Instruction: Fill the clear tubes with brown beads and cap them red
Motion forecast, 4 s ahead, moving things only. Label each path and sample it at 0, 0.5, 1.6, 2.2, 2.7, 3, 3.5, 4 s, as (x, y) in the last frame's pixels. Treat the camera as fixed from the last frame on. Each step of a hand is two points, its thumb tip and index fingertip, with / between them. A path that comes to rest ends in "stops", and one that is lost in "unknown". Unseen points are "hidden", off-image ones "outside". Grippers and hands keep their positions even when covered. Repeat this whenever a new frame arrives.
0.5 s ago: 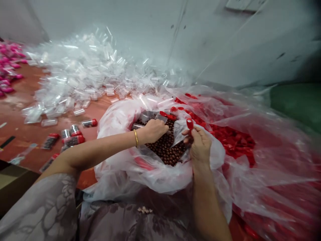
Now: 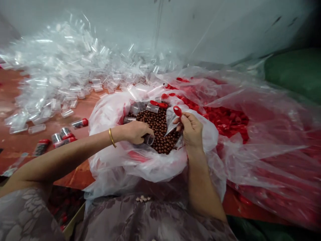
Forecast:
clear plastic tube: (148, 139) hidden (149, 131) (147, 133) (146, 128) stops
red cap: (178, 111) (178, 112) (160, 118) (157, 130) (159, 120) (157, 131) (154, 124) (151, 125)
left hand: (144, 139)/(151, 141) (141, 130)/(139, 134) (154, 139)/(153, 134) (154, 140)/(151, 138) (153, 136)/(151, 132) (153, 139)/(150, 137) (152, 135)/(150, 134) (152, 135)/(149, 133)
right hand: (181, 116)/(177, 116) (181, 116)/(177, 116) (161, 123)/(157, 119) (151, 134)/(152, 131) (159, 124)/(156, 121) (150, 136)/(155, 133) (159, 126)/(153, 121) (155, 133)/(149, 120)

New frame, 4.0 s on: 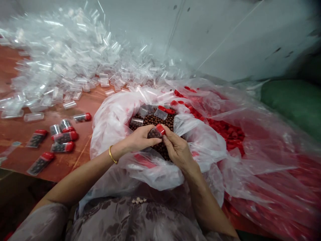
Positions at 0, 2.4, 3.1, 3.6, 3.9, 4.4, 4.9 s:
clear plastic tube: (154, 134) hidden (80, 126) stops
red cap: (160, 130) hidden (88, 124) stops
clear plastic tube: (137, 123) (137, 123) (145, 124) (151, 125) (153, 129) (153, 127) (152, 127)
red cap: (163, 108) (163, 108) (176, 108) (175, 123) (166, 132) (160, 134) (163, 125)
left hand: (162, 141)/(158, 137) (122, 122)/(123, 121) (143, 129)/(141, 131) (158, 133)/(157, 128) (160, 139)/(158, 132) (160, 136)/(159, 129) (159, 135)/(157, 129)

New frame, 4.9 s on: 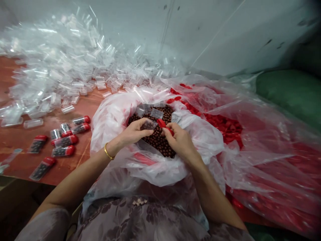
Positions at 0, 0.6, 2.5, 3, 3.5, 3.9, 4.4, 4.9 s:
clear plastic tube: (149, 125) (148, 130) (48, 139) stops
red cap: (161, 123) (153, 127) (58, 135) stops
handful of red caps: hidden hidden hidden hidden hidden (178, 126) (168, 137) hidden
clear plastic tube: hidden (140, 111) (140, 111) hidden hidden hidden hidden (155, 120)
left hand: (157, 132)/(155, 127) (157, 137)/(151, 135) unknown
right hand: (164, 129)/(163, 128) (160, 136)/(152, 121) (212, 129)/(221, 128) unknown

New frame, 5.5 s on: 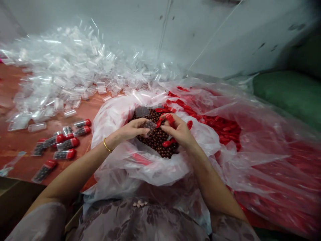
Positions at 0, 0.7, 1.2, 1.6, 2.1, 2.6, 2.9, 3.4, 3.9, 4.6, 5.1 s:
clear plastic tube: (149, 125) (150, 128) (152, 130) (150, 133) (150, 135) (152, 145) (138, 143) (85, 128) (79, 132) (68, 138) (68, 138)
red cap: (170, 119) (159, 125) (157, 125) (154, 129) (154, 133) (155, 144) (144, 142) (89, 127) (84, 130) (78, 134) (78, 134)
clear plastic tube: (155, 116) (155, 116) (155, 116) (155, 116) (155, 116) (155, 116) (155, 116) (155, 116) (154, 121) (153, 128) (148, 124)
red cap: hidden hidden hidden hidden hidden hidden (167, 143) (165, 135) (167, 132) (178, 129) (174, 132)
left hand: (153, 131)/(152, 126) (156, 135)/(154, 130) (157, 133)/(152, 132) (155, 137)/(148, 135) (151, 143)/(147, 141) (149, 149)/(148, 147) (142, 145)/(137, 145) (99, 124)/(101, 118) (144, 131)/(146, 132) (151, 131)/(152, 130) (152, 131)/(153, 125)
right hand: (160, 126)/(158, 119) (164, 125)/(157, 125) (161, 133)/(154, 121) (155, 137)/(150, 121) (160, 127)/(151, 128) (149, 118)/(141, 111) (170, 121)/(154, 119) (167, 138)/(164, 135) (165, 136)/(163, 132) (173, 133)/(171, 129) (179, 131)/(181, 133)

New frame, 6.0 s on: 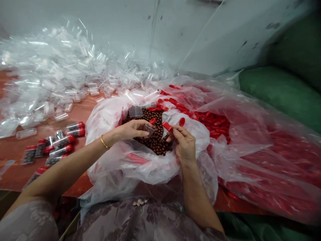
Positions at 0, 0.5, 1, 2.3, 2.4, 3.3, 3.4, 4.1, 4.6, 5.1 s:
clear plastic tube: (149, 130) (141, 127) (141, 129) (143, 129) (142, 131) (141, 138) (141, 140) (60, 138) hidden hidden
red cap: (167, 127) (164, 122) (150, 125) (147, 124) (145, 124) (146, 137) (146, 138) (68, 135) hidden hidden
red cap: (152, 122) (152, 122) hidden hidden hidden hidden hidden (149, 126) (162, 126) (171, 119)
left hand: (151, 136)/(153, 131) (148, 132)/(146, 129) (148, 136)/(147, 133) (148, 136)/(146, 133) (148, 136)/(145, 133) (149, 145)/(143, 143) (147, 146)/(143, 143) (73, 135)/(67, 133) (139, 115)/(140, 116) unknown
right hand: (173, 129)/(171, 127) (159, 129)/(156, 123) (146, 130)/(142, 126) (153, 124)/(146, 122) (151, 126)/(144, 122) (151, 108)/(135, 108) (150, 111)/(135, 109) (154, 124)/(148, 121) (160, 127)/(160, 127) (169, 122)/(169, 122)

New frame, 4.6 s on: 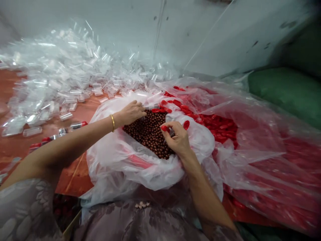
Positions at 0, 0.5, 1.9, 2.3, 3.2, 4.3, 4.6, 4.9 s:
clear plastic tube: (142, 109) hidden (147, 129) (146, 129) (139, 129) (85, 142) hidden hidden
red cap: (165, 128) (175, 121) (153, 124) (155, 125) (144, 127) (91, 139) hidden hidden
right hand: (163, 129)/(163, 129) (172, 125)/(172, 124) (157, 128)/(160, 126) (157, 129)/(154, 123) (151, 136)/(143, 128) (187, 125)/(184, 124) (188, 131)/(180, 129) (185, 129)/(183, 126)

